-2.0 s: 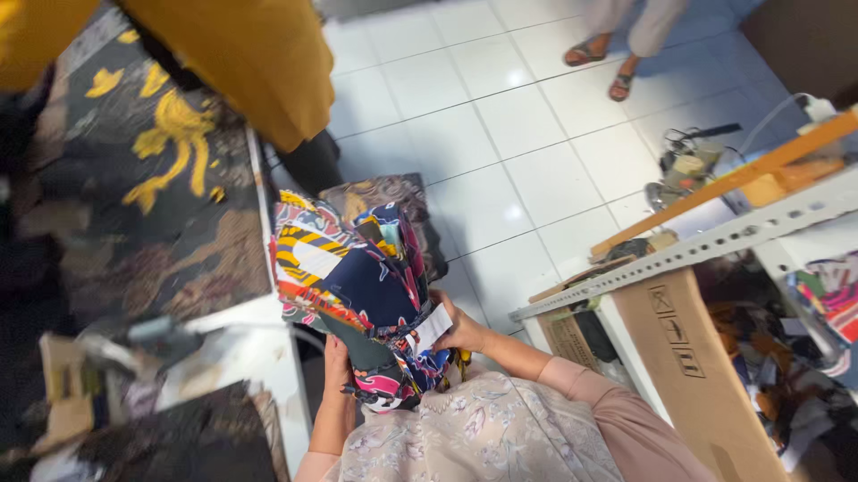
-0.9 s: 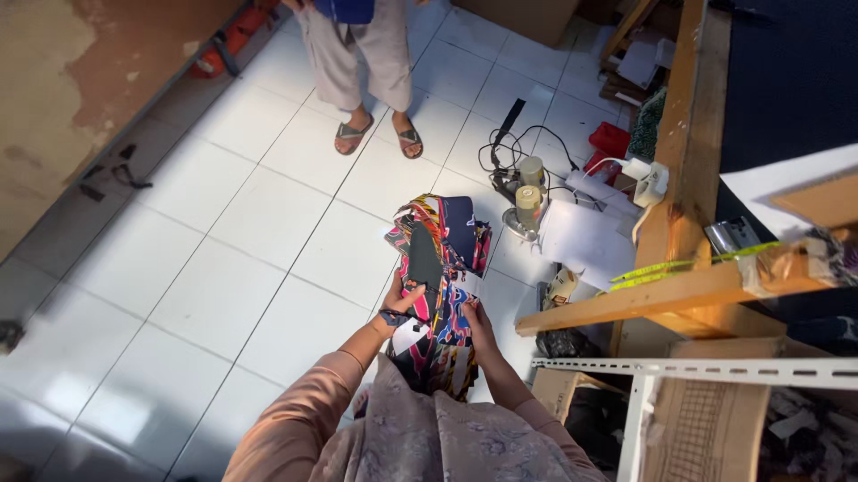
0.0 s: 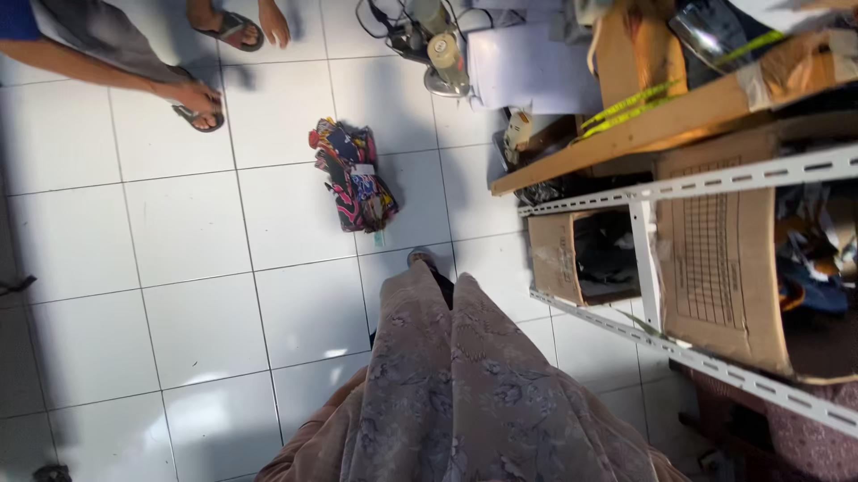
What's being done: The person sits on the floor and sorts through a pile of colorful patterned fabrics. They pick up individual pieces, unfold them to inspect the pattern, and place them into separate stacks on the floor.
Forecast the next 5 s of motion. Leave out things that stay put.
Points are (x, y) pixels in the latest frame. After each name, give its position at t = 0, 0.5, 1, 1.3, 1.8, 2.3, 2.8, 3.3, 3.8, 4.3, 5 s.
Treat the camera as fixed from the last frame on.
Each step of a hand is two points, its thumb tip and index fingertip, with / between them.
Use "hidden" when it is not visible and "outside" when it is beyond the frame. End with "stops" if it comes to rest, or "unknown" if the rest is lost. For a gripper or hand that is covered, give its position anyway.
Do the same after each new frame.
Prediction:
left hand: (397, 368)/(386, 353) (399, 358)/(393, 344) (398, 365)/(390, 345) (377, 368)/(381, 348) (348, 367)/(348, 353) (352, 358)/(354, 340) (351, 358)/(351, 343) (302, 322)/(296, 313) (264, 351)/(232, 385) (288, 339)/(259, 376) (290, 330)/(257, 367)
right hand: (489, 328)/(504, 309) (493, 323)/(499, 306) (478, 309)/(475, 298) (461, 300)/(459, 293) (444, 278)/(447, 276) (434, 273)/(437, 270) (423, 282)/(427, 276) (432, 282)/(438, 275) (403, 295)/(399, 278) (360, 290)/(361, 275) (452, 224)/(458, 222)

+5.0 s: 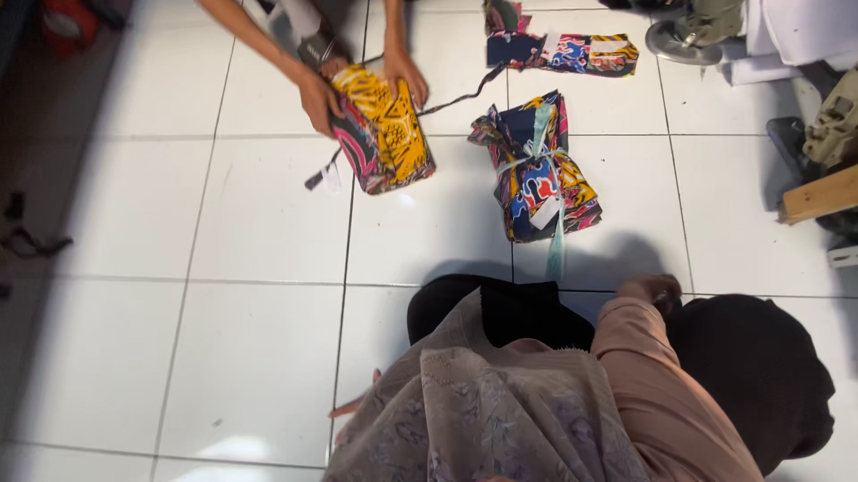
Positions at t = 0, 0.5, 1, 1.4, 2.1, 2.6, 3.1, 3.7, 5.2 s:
large bundle of patterned fabric: (539, 167) (539, 167) (539, 167) (539, 167) (539, 167) (489, 203) (485, 208) (481, 214) (478, 209)
light teal fabric tie: (539, 157) (539, 157) (539, 157) (539, 157) (539, 157) (491, 195) (485, 212) (484, 222) (471, 218)
white flip-flop with blue straps: hidden hidden (791, 252) (737, 375) (703, 339) stops
left hand: (358, 385)/(300, 443) (365, 374)/(305, 426) (359, 377)/(297, 432) (349, 370)/(291, 421) (419, 301)/(407, 291) (475, 243)/(445, 207) (466, 273)/(444, 232) (476, 257)/(479, 233) (479, 209)/(475, 213)
right hand: (642, 240)/(647, 239) (669, 263)/(680, 267) (836, 181)/(843, 182) (750, 315)/(745, 303) (552, 224)/(560, 209) (499, 185)/(500, 183) (488, 194)/(490, 195) (493, 210)/(495, 206) (485, 218)/(496, 212)

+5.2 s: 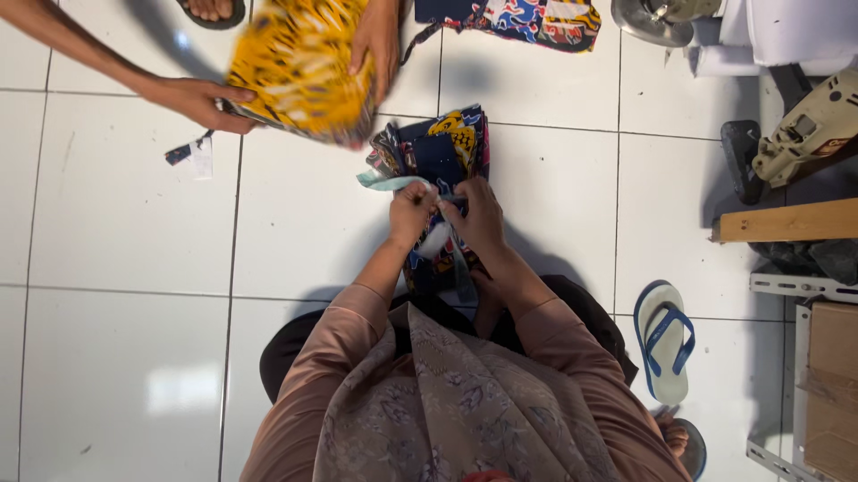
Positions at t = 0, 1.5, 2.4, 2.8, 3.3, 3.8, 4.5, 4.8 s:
light teal fabric tie: (429, 195) (433, 194) (291, 244) stops
narrow navy fabric bundle: hidden hidden (438, 180) (526, 165) (549, 206) stops
small stack of patterned fabric pieces: hidden hidden hidden hidden (478, 189) (369, 198) (362, 209) (361, 218)
pink fabric tie: hidden hidden hidden hidden hidden (371, 199) (366, 207) (369, 220)
left hand: (439, 189)/(435, 193) (396, 202)/(396, 191) (400, 240)/(388, 207) (394, 225)/(388, 196) (473, 209)/(462, 197) (364, 216)/(357, 197) (355, 213)/(348, 204) (364, 218)/(346, 203)
right hand: (446, 202)/(459, 195) (522, 158)/(512, 164) (441, 205)/(458, 174) (535, 187)/(538, 157) (478, 199)/(500, 177) (379, 204)/(380, 181) (382, 219)/(393, 208) (383, 231)/(391, 243)

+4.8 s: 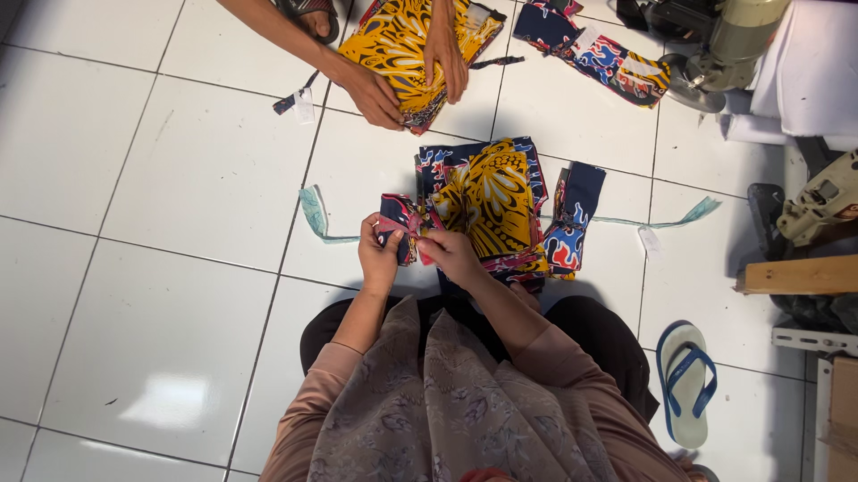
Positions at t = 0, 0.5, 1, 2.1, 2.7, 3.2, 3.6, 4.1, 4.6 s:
small stack of patterned fabric pieces: (399, 228) (418, 242) (381, 231) (386, 246) (411, 253) (418, 249) (415, 253) (428, 206) (417, 183)
pink fabric tie: (406, 230) (419, 254) (397, 252) (432, 215) (418, 246) (406, 243) (380, 246) (395, 211) (390, 186)
left hand: (402, 228)/(387, 213) (413, 249)/(402, 225) (372, 246)/(368, 225) (373, 245)/(377, 240) (402, 250)/(405, 239) (388, 243)/(397, 240) (380, 244)/(399, 239) (376, 241)/(375, 230) (377, 241)/(385, 234)
right hand: (419, 241)/(425, 253) (432, 253)/(441, 236) (419, 278)/(416, 281) (433, 268)/(421, 243) (426, 239)/(422, 230) (424, 245)/(417, 243) (429, 232)/(415, 241) (433, 203)/(429, 195) (481, 231)/(485, 212)

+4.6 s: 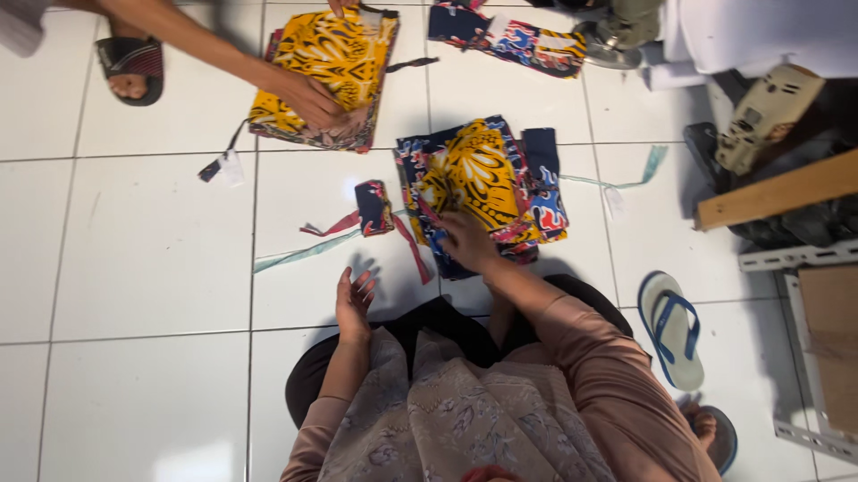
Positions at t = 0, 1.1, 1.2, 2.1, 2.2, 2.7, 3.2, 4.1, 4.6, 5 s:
white flip-flop with blue straps: (670, 329) (665, 332) (664, 346) (653, 354) stops
small stack of patterned fabric pieces: (374, 208) (374, 208) (374, 208) (383, 195) (381, 198) (331, 241) (315, 259) (327, 276) (356, 269) (362, 288)
large yellow patterned fabric piece: (326, 67) (326, 67) (326, 67) (326, 67) (326, 67) (326, 67) (326, 67) (326, 67) (326, 67) (145, 185)
small yellow patterned fabric piece: hidden hidden hidden hidden hidden hidden hidden (335, 271) (363, 259) (368, 270)
left hand: (342, 278)/(350, 267) (376, 285)/(379, 278) (364, 282)/(370, 273) (312, 364)/(278, 355) (311, 366)/(279, 357) (344, 238)/(338, 223) (327, 252)/(329, 235) (329, 254)/(348, 240) (353, 247)/(370, 249) (278, 242)/(238, 224)
right hand: (442, 243)/(441, 224) (652, 298)/(694, 292) (651, 287)/(685, 281) (388, 213)/(407, 187) (389, 217)/(405, 193) (358, 271)/(354, 243) (352, 276)/(348, 241) (380, 260)/(380, 246) (385, 277)/(384, 268) (394, 285)/(396, 281)

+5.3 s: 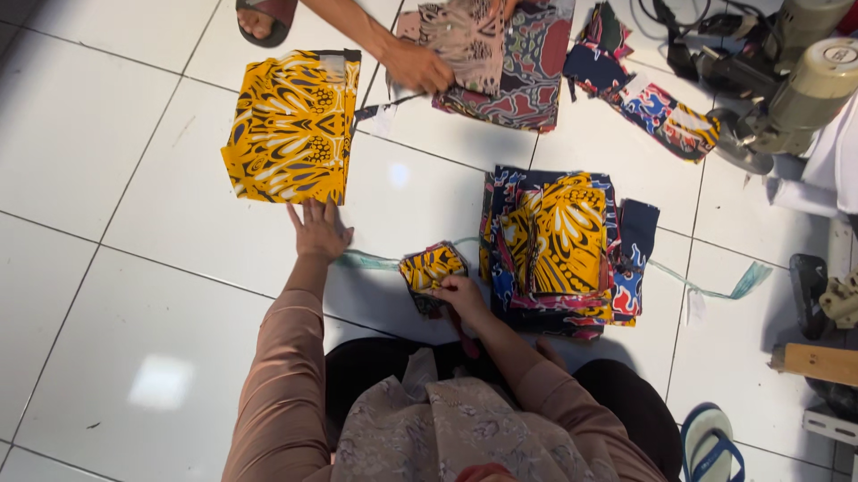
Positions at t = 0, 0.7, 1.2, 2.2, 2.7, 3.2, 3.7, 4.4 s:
small stack of patterned fabric pieces: (434, 278) (434, 256) (434, 256) (434, 256) (425, 238) (440, 268) (429, 246) (433, 244)
large yellow patterned fabric piece: (292, 129) (304, 148) stops
small yellow patterned fabric piece: (433, 268) (441, 239) (305, 160) (315, 153) stops
small beige-pink patterned fabric piece: hidden hidden (428, 247) (428, 247) (424, 236) (434, 220) (432, 117) (432, 117)
small dark patterned fabric piece: hidden hidden hidden hidden hidden (440, 269) (431, 241) (435, 236)
left hand: (352, 232)/(327, 201) (427, 237)/(437, 242) (319, 170)/(314, 157) (393, 249)/(390, 243) (391, 240)/(396, 238) (426, 215)/(429, 216) (382, 218)/(378, 221) (412, 233)/(405, 237)
right hand: (434, 293)/(437, 292) (463, 248)/(462, 243) (521, 283)/(512, 275) (468, 270)/(473, 264) (425, 254)/(425, 253) (492, 271)/(488, 261) (409, 279)/(421, 265) (416, 259)/(419, 252)

